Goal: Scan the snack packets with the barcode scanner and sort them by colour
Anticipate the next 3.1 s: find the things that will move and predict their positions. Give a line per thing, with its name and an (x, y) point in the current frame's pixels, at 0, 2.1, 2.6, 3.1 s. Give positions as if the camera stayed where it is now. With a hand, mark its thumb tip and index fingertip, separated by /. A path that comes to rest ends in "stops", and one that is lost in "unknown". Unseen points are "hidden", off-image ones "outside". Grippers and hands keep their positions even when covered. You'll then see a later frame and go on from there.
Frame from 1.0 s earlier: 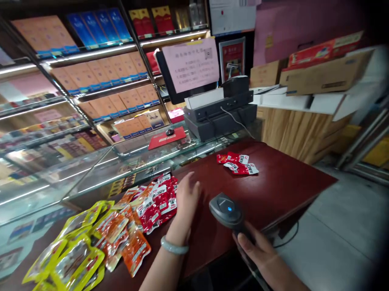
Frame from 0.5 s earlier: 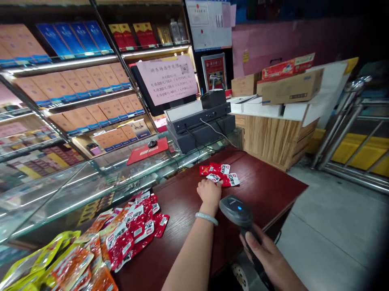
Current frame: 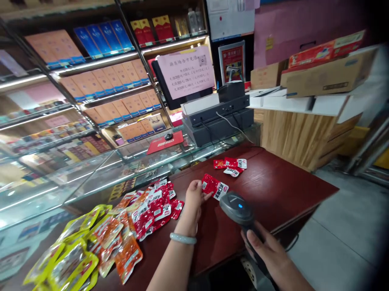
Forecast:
grey barcode scanner: (238, 210) (215, 162) (159, 196) (185, 189)
red snack packet: hidden (208, 164) (151, 193) (169, 197)
left hand: (203, 181)/(203, 184) (207, 162)/(207, 169) (150, 190)/(144, 201) (175, 182)/(174, 175)
right hand: (248, 227)/(238, 219) (216, 158)/(218, 176) (158, 195)/(162, 208) (185, 189)/(188, 202)

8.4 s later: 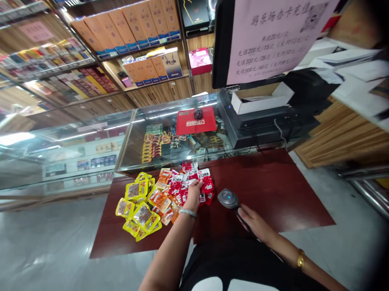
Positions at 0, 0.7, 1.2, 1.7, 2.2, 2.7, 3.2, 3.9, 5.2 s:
grey barcode scanner: (229, 199) (254, 192) (262, 192) (250, 192) (226, 199) (239, 192) (251, 193) (234, 202) (236, 203)
red snack packet: (205, 179) (234, 176) (241, 175) (251, 173) stops
red snack packet: hidden hidden hidden hidden (191, 200) (221, 193) (241, 190) (262, 198) (262, 198)
red snack packet: hidden hidden hidden hidden hidden hidden hidden (193, 189) (242, 182)
left hand: (205, 179)/(202, 183) (234, 174)/(231, 176) (241, 173)/(238, 175) (215, 190)/(210, 184) (197, 207)/(190, 204) (225, 201)/(217, 196) (237, 194)/(235, 188) (196, 192)/(193, 191) (214, 192)/(211, 193)
right hand: (237, 209)/(234, 214) (265, 201)/(259, 209) (272, 202)/(267, 210) (261, 202)/(258, 210) (236, 206)/(230, 208) (249, 201)/(244, 208) (263, 203)/(257, 207) (243, 211)/(242, 219) (245, 212)/(237, 211)

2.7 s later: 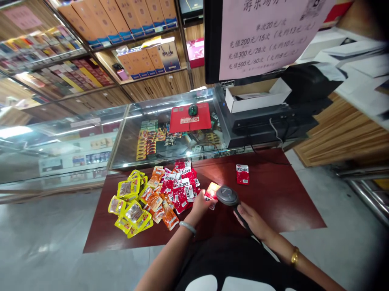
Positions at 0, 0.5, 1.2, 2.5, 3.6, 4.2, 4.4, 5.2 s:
grey barcode scanner: (227, 196) (240, 196) (221, 205) (224, 206) (214, 213) (230, 205) (234, 204) (230, 202)
red snack packet: (211, 194) (232, 190) (254, 201) stops
red snack packet: hidden hidden (183, 189) (233, 181) stops
red snack packet: hidden hidden hidden hidden (178, 205) (211, 185) (215, 183) (245, 183)
left hand: (215, 202)/(208, 197) (227, 195)/(226, 189) (187, 193)/(183, 191) (204, 193)/(202, 193) (185, 198)/(184, 207) (209, 186)/(208, 194) (214, 184)/(211, 193) (193, 190)/(189, 182)
right hand: (236, 206)/(231, 211) (250, 207)/(245, 210) (230, 215)/(229, 222) (232, 215)/(226, 213) (224, 222)/(216, 219) (242, 215)/(232, 214) (246, 214)/(236, 212) (241, 211)/(234, 215)

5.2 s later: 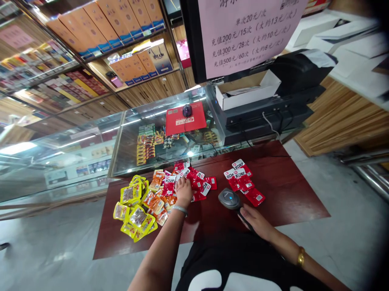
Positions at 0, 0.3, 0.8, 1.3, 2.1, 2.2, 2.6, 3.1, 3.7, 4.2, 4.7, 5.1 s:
grey barcode scanner: (230, 200) (227, 199) (230, 198) (237, 198) (228, 198) (230, 196) (234, 196) (233, 195) (231, 197) (233, 197) (234, 196) (236, 195)
red snack packet: (188, 183) (200, 186) (214, 192) (240, 183) (240, 183) (240, 183) (240, 183) hidden hidden hidden hidden hidden
red snack packet: hidden hidden hidden hidden (210, 184) (210, 182) (211, 182) (243, 181) (243, 181) (243, 181) (243, 181) hidden
red snack packet: hidden hidden hidden hidden hidden hidden hidden (209, 183) (210, 183) (214, 190) (224, 183) (232, 177)
left hand: (194, 190)/(190, 183) (203, 193)/(198, 189) (215, 198)/(211, 191) (219, 188)/(219, 181) (210, 178)/(204, 178) (210, 178)/(204, 178) (210, 178)/(205, 179) (209, 185)/(204, 180) (208, 188)/(205, 177) (214, 193)/(211, 188) unknown

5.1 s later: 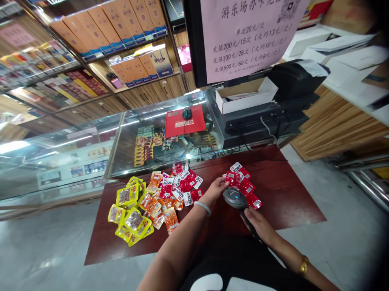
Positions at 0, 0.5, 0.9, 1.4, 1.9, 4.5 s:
grey barcode scanner: (235, 198) (231, 200) (226, 201) (219, 200) (228, 198) (232, 200)
red snack packet: (193, 196) (193, 196) (193, 196) (199, 190) (212, 191) hidden
left hand: (230, 183)/(227, 183) (185, 178)/(177, 174) (194, 182)/(192, 170) (202, 195)/(193, 191) (206, 196)/(206, 195) (212, 193)/(212, 189)
right hand: (244, 209)/(238, 212) (239, 210)/(236, 216) (234, 211)/(231, 217) (226, 208)/(222, 211) (237, 209)/(234, 216) (242, 211)/(234, 207)

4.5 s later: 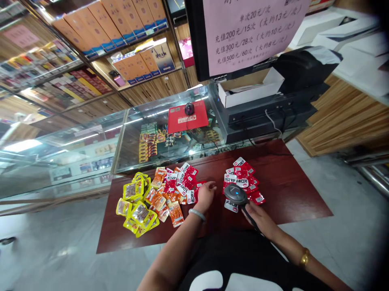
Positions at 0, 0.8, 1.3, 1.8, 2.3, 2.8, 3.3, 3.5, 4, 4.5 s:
grey barcode scanner: (235, 194) (235, 193) (239, 193) (236, 196) (233, 197) (237, 196) (228, 196) (221, 196) (213, 194) (222, 195)
red snack packet: (202, 187) (214, 187) (222, 189) hidden hidden hidden hidden hidden hidden hidden
red snack packet: (193, 196) (193, 196) (193, 196) (203, 198) (215, 194) (221, 190) hidden hidden hidden hidden
red snack packet: hidden hidden hidden hidden hidden hidden (187, 187) (180, 188) (199, 191) (209, 189)
left hand: (215, 187)/(215, 183) (212, 188)/(210, 189) (222, 189)/(221, 188) (201, 202)/(198, 191) (219, 196)/(215, 191) (224, 193)/(221, 188) (197, 190)/(192, 185) (190, 190)/(181, 183) (201, 196)/(195, 191) (211, 197)/(206, 192)
right hand: (245, 204)/(237, 200) (244, 204)/(236, 200) (248, 204)/(240, 205) (244, 205)/(236, 204) (242, 207)/(235, 207) (246, 206)/(238, 204) (236, 204)/(230, 205) (229, 204)/(223, 204) (221, 201)/(216, 202) (230, 203)/(225, 206)

